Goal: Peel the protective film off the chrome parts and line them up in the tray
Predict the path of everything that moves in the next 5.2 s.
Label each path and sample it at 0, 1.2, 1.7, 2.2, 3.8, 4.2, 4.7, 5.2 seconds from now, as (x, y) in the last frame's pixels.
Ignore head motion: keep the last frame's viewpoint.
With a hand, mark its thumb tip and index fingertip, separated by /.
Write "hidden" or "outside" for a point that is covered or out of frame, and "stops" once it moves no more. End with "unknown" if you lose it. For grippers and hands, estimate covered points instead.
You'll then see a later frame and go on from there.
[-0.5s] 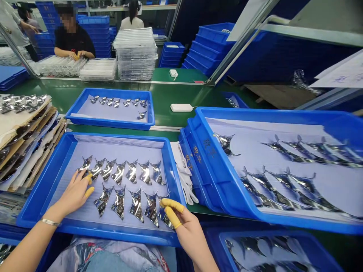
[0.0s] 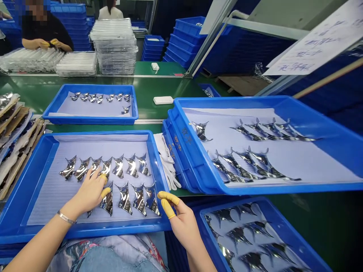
chrome pointed part: (200, 131) (200, 131) (202, 131) hidden (55, 168) stops
chrome pointed part: (224, 169) (224, 169) (224, 169) (224, 169) (224, 169) (224, 169) (215, 169) (208, 168)
chrome pointed part: (237, 167) (237, 167) (237, 167) (237, 167) (237, 167) (237, 167) (243, 177) (240, 176)
left hand: (108, 188)/(106, 185) (138, 189)/(131, 185) (138, 190)/(132, 188) (140, 199)/(136, 185) (124, 219)/(122, 214) (165, 202)/(164, 193) unknown
right hand: (161, 199)/(157, 194) (248, 212)/(232, 204) (208, 121)/(210, 117) unknown

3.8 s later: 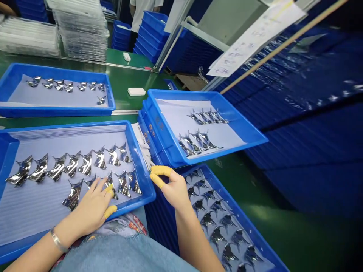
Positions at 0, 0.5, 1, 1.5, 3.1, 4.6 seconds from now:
chrome pointed part: (185, 147) (185, 147) (180, 147) (176, 147) (102, 146) (26, 210)
chrome pointed part: (192, 144) (192, 144) (199, 150) (197, 149) (213, 159) (42, 205)
left hand: (115, 204)/(112, 200) (151, 179)/(148, 172) unknown
right hand: (152, 174)/(151, 175) (252, 168)/(245, 168) (192, 147)/(185, 141) (188, 143)/(185, 142) (216, 146)/(202, 138) (48, 189)/(50, 190)

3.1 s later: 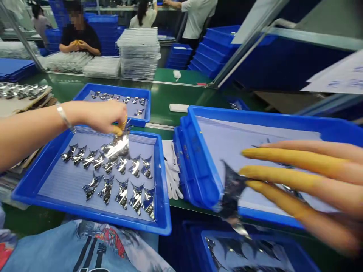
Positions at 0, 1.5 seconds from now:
chrome pointed part: (117, 147) (61, 179)
chrome pointed part: (232, 196) (69, 179)
left hand: (119, 135)/(117, 136) (56, 170)/(57, 167)
right hand: (252, 185)/(228, 168) (76, 170)/(77, 171)

